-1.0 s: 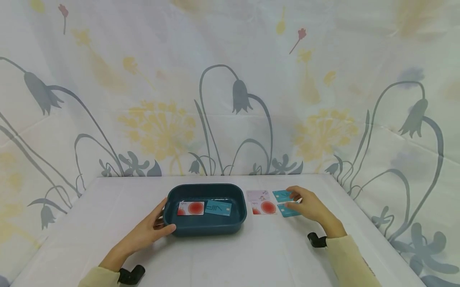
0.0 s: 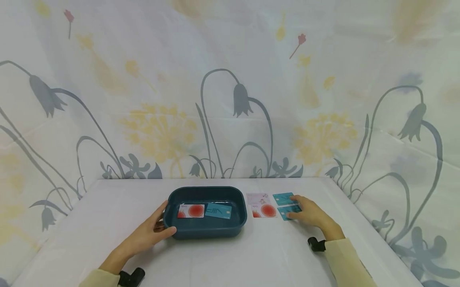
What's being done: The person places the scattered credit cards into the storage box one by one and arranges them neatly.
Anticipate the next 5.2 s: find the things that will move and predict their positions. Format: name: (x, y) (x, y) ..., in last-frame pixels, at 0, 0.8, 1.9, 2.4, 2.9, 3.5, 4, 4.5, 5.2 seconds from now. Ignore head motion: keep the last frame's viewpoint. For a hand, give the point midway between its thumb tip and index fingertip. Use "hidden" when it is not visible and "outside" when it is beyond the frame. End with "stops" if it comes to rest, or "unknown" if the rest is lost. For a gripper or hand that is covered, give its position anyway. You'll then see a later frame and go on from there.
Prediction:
teal VIP card: (289, 212) (290, 212) (290, 215) (292, 214) (293, 212) (291, 212) (291, 209) (285, 205) (274, 203)
right hand: (290, 205) (292, 210) (296, 217) (297, 217) (295, 214) (295, 209) (294, 205) (289, 202) (277, 201)

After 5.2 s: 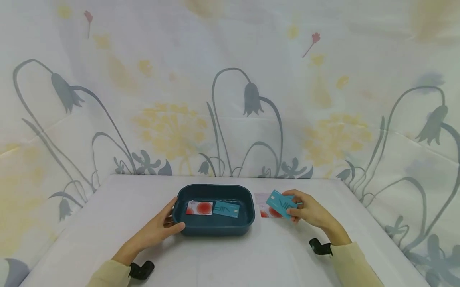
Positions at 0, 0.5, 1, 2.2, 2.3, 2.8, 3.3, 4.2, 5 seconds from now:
teal VIP card: (282, 204) (268, 196) (237, 197) (204, 208) (204, 208) (200, 205) (201, 208) (199, 216) (201, 218)
right hand: (285, 202) (272, 194) (242, 194) (211, 203) (210, 203) (207, 199) (208, 201) (207, 209) (207, 213)

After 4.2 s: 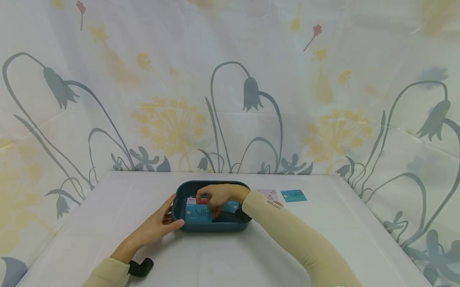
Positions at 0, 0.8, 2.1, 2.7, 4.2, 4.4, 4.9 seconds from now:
right hand: (206, 206) (207, 210) (205, 210) (213, 194) (282, 193) (283, 195) (276, 200)

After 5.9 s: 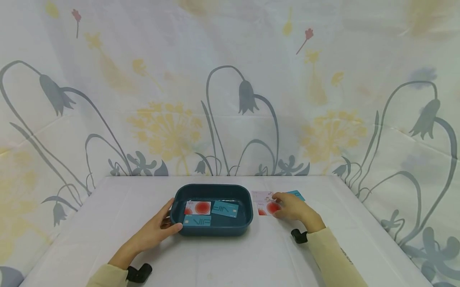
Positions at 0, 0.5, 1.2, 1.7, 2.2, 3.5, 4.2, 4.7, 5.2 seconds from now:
white card with red circles: (270, 209) (269, 209) (270, 210) (269, 211) (269, 213) (270, 214) (270, 207) (270, 193) (258, 187)
right hand: (275, 204) (277, 208) (278, 209) (278, 212) (278, 213) (277, 209) (275, 203) (276, 190) (264, 184)

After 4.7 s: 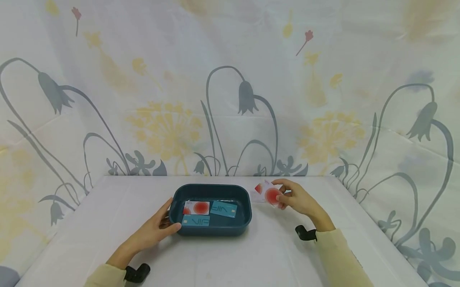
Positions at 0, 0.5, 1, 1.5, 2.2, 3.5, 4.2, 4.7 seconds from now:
white card with red circles: (269, 193) (257, 188) (241, 191) (228, 198) (224, 208) (224, 216) (224, 217) (222, 219)
right hand: (275, 190) (263, 184) (246, 186) (233, 193) (227, 202) (228, 209) stops

